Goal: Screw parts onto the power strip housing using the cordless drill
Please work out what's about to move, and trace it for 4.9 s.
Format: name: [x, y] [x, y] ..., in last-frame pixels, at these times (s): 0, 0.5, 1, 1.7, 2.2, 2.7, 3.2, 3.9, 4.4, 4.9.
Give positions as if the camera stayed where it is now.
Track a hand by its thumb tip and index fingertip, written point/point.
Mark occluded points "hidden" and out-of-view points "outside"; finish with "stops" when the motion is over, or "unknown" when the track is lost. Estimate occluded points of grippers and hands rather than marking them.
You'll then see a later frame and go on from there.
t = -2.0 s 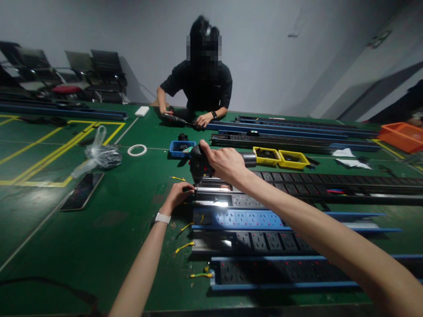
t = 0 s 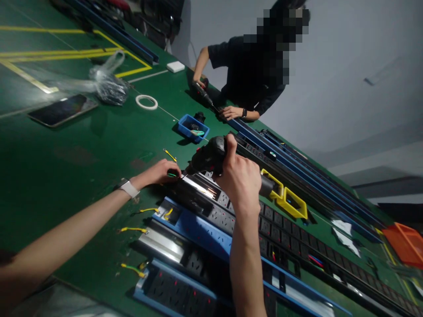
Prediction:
black cordless drill: [217, 156] [213, 155] [205, 156] [200, 152] [203, 154] [203, 153] [208, 158] [200, 151] [215, 156] [185, 148]
right hand: [225, 169]/[230, 134] [223, 168]/[224, 135] [216, 164]/[213, 130] [213, 161]/[209, 127] [214, 162]/[213, 126] [214, 163]/[216, 127] [216, 170]/[220, 134] [213, 159]/[211, 127] [219, 165]/[225, 134] [199, 150]/[187, 127]

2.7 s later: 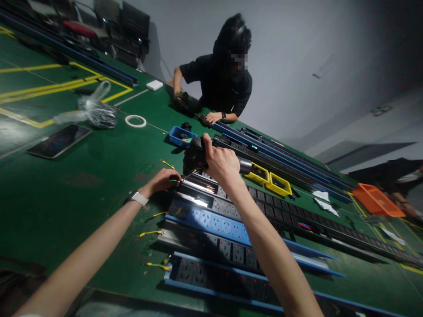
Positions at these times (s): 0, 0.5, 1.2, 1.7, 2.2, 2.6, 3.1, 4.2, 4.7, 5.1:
black cordless drill: [200, 155] [204, 158] [196, 154] [208, 155] [186, 153] [192, 154] [202, 155] [199, 152] [202, 156] [202, 155]
right hand: [209, 161]/[205, 133] [212, 166]/[210, 138] [207, 158]/[201, 134] [213, 162]/[213, 137] [196, 152]/[184, 136] [196, 148]/[184, 132] [211, 158]/[204, 135] stops

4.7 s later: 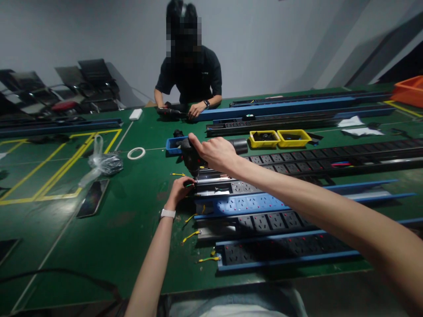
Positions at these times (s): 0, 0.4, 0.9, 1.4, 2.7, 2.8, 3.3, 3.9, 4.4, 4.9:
right hand: [206, 151]/[189, 133] [206, 152]/[189, 133] [208, 152]/[190, 133] [207, 154]/[188, 136] [202, 150]/[184, 136] [200, 151]/[180, 138] [199, 154]/[178, 141] [201, 153]/[184, 139] [205, 150]/[190, 136] [205, 150]/[189, 136]

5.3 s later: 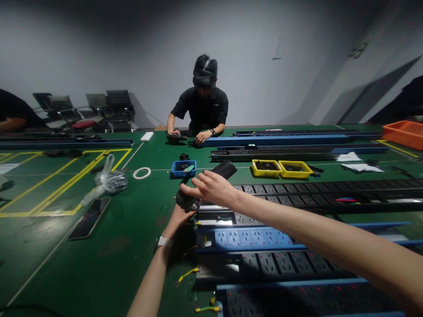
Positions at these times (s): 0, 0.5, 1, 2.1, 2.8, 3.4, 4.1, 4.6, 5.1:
black cordless drill: [196, 189] [197, 185] [204, 179] [202, 178] [205, 178] [202, 179] [204, 184] [204, 183] [206, 180]
right hand: [198, 188]/[182, 185] [198, 186]/[184, 179] [211, 179]/[198, 167] [208, 177]/[195, 165] [213, 180]/[200, 164] [210, 178]/[197, 164] [214, 179]/[201, 166] [214, 180]/[202, 166] [215, 181]/[204, 163]

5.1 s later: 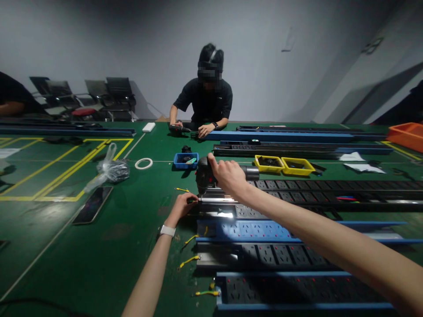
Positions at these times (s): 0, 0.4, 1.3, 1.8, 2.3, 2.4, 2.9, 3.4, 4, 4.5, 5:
black cordless drill: [210, 173] [218, 171] [234, 168] [246, 173] [245, 176] [245, 176] [247, 177] [248, 183] [251, 182] [250, 184] [247, 185]
left hand: [199, 201]/[198, 201] [198, 201]/[198, 201] [198, 201]/[198, 201] [198, 202]/[198, 201] [197, 202]/[197, 201] [197, 202]/[197, 201] [197, 202]/[197, 201] [197, 202]/[197, 201] [196, 195]/[197, 196] [186, 190]/[188, 183] [188, 189]/[186, 189]
right hand: [219, 174]/[208, 155] [226, 179]/[217, 154] [238, 183]/[246, 150] [248, 188]/[258, 163] [245, 189]/[254, 168] [245, 190]/[254, 169] [247, 190]/[257, 170] [244, 193]/[253, 175] [246, 189]/[250, 188] stops

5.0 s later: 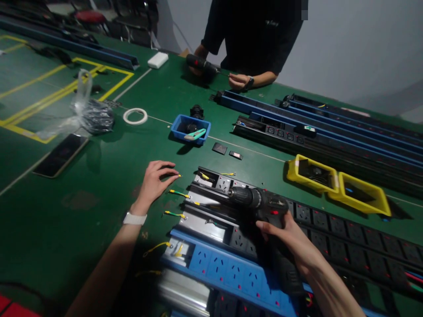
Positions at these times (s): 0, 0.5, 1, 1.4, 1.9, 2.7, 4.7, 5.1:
black cordless drill: [266, 207] [266, 207] [264, 206] [264, 207] [263, 206] [264, 206] [283, 193] [279, 188]
yellow-green ground wire: [169, 174] [169, 174] [169, 174] [169, 174] [169, 174] [169, 174] [184, 174] [187, 176]
small screw: [180, 175] [182, 178] [193, 187] [194, 189] [193, 191] [196, 189] hidden hidden
left hand: [178, 175]/[178, 173] [182, 180]/[181, 177] [192, 189]/[190, 184] [191, 191]/[191, 188] [192, 192]/[189, 191] [192, 191]/[193, 191] [189, 174]/[191, 174] [192, 176]/[194, 174]
right hand: [258, 219]/[267, 208] [255, 218]/[266, 209] [253, 218]/[266, 208] [252, 219]/[267, 207] [252, 221]/[266, 208] [252, 220]/[267, 209] [266, 208]/[276, 198] [264, 201]/[276, 191]

